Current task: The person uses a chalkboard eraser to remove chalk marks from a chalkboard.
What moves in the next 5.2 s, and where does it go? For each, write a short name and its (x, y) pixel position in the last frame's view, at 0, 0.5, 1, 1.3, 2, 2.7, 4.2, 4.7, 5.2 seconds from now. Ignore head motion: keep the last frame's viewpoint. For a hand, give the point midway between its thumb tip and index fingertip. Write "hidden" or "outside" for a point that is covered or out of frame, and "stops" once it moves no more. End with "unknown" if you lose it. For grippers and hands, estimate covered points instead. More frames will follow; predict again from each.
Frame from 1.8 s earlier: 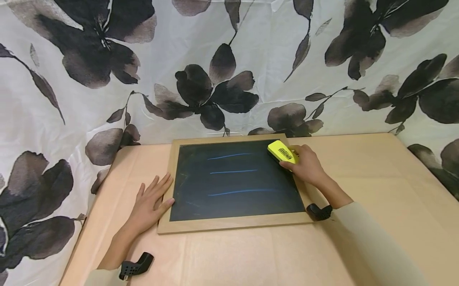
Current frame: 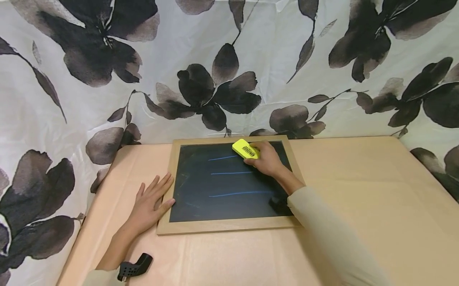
yellow chalkboard eraser: (246, 151) (233, 151) (220, 153) (211, 154) (234, 153) (271, 155) (237, 153) (219, 155) (205, 158)
right hand: (253, 153) (240, 153) (226, 154) (218, 156) (241, 155) (278, 156) (242, 154) (224, 156) (209, 159)

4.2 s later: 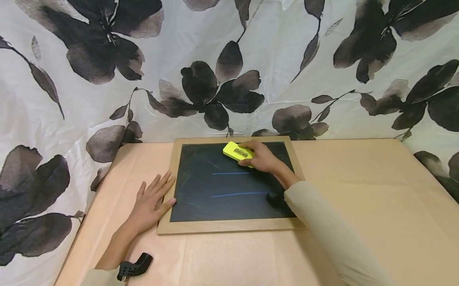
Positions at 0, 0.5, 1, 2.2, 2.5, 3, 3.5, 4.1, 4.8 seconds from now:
yellow chalkboard eraser: (239, 153) (221, 155) (206, 157) (271, 166) (271, 167) (270, 167) (263, 167) (245, 167) (216, 170)
right hand: (244, 154) (225, 155) (211, 158) (276, 166) (276, 166) (275, 167) (267, 167) (248, 166) (220, 170)

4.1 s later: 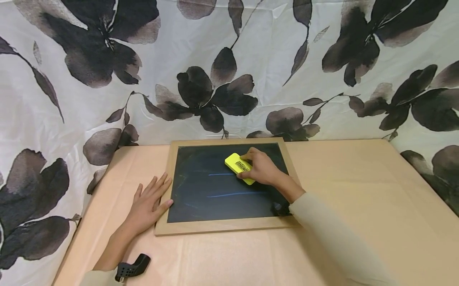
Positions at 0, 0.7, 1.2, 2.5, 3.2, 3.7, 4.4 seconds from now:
yellow chalkboard eraser: (240, 168) (212, 171) (208, 172) (270, 170) (239, 168) (221, 168) (205, 171)
right hand: (244, 167) (216, 170) (213, 172) (274, 171) (242, 168) (225, 168) (208, 172)

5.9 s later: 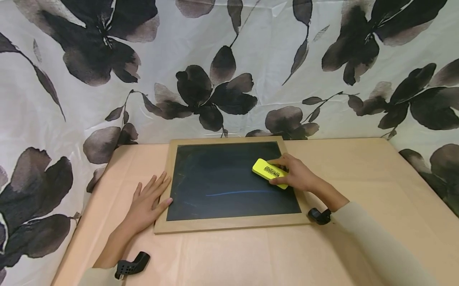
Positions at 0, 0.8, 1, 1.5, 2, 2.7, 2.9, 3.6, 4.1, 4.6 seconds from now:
yellow chalkboard eraser: (270, 172) (269, 178) (267, 178) (256, 181) (239, 183) (208, 184) (201, 184) (238, 182) (270, 184) (275, 186)
right hand: (275, 173) (273, 178) (271, 179) (260, 181) (242, 183) (212, 185) (204, 185) (240, 183) (273, 184) (279, 185)

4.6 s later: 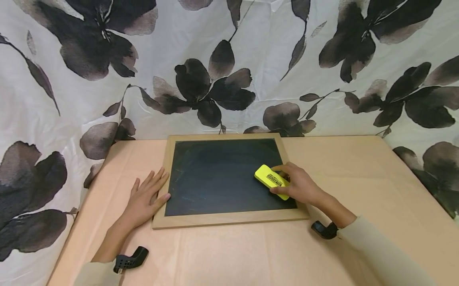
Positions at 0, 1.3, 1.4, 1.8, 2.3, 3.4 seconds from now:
yellow chalkboard eraser: (273, 181) (225, 177) (220, 178) (211, 179) (205, 190) (270, 163)
right hand: (276, 181) (228, 178) (224, 177) (212, 180) (207, 192) (274, 162)

